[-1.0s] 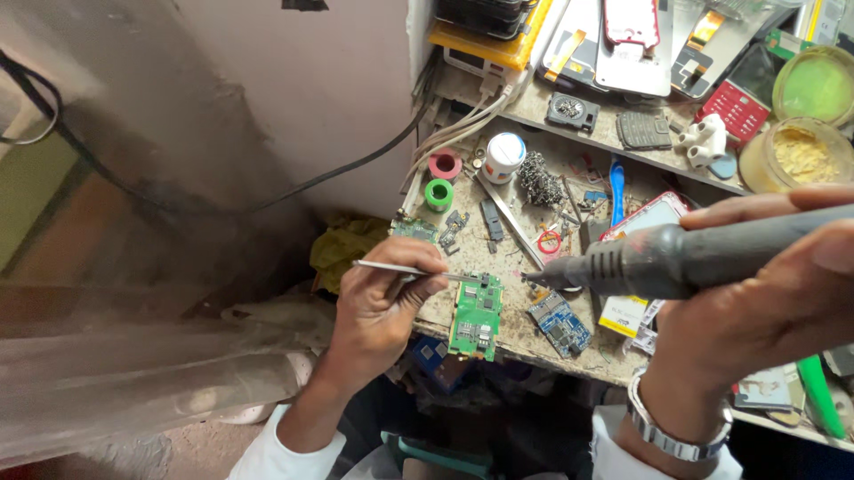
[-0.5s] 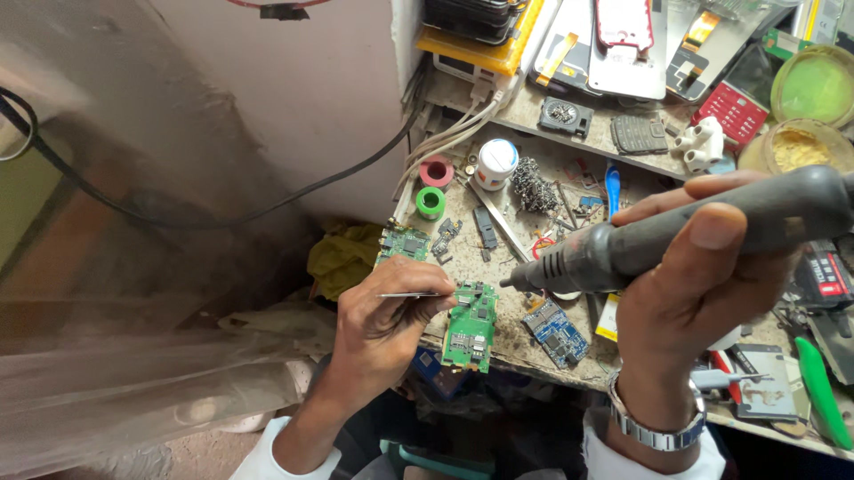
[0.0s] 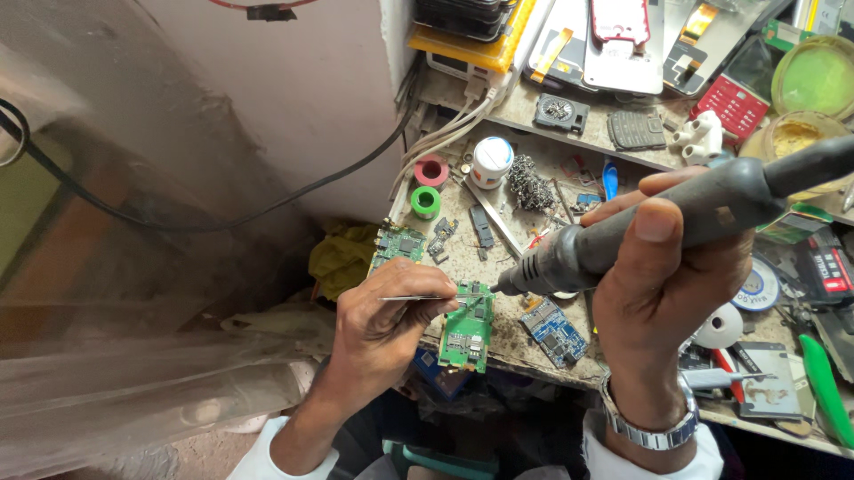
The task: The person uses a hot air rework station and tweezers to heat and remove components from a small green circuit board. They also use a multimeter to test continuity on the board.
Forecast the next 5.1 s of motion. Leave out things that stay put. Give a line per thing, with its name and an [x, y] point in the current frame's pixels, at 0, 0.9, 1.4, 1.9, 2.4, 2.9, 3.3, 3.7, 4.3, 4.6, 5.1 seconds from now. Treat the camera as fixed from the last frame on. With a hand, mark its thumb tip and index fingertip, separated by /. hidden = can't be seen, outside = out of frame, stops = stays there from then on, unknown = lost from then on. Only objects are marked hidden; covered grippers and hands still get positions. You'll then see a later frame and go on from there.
dark gray hot air gun: [638, 232] [619, 233] [618, 230] [615, 228] [611, 228] stops
right hand: [658, 212]/[654, 195] [636, 210]/[636, 194] [640, 203]/[640, 192] [634, 204]/[633, 194] [630, 198]/[628, 193] [619, 195]/[624, 193] stops

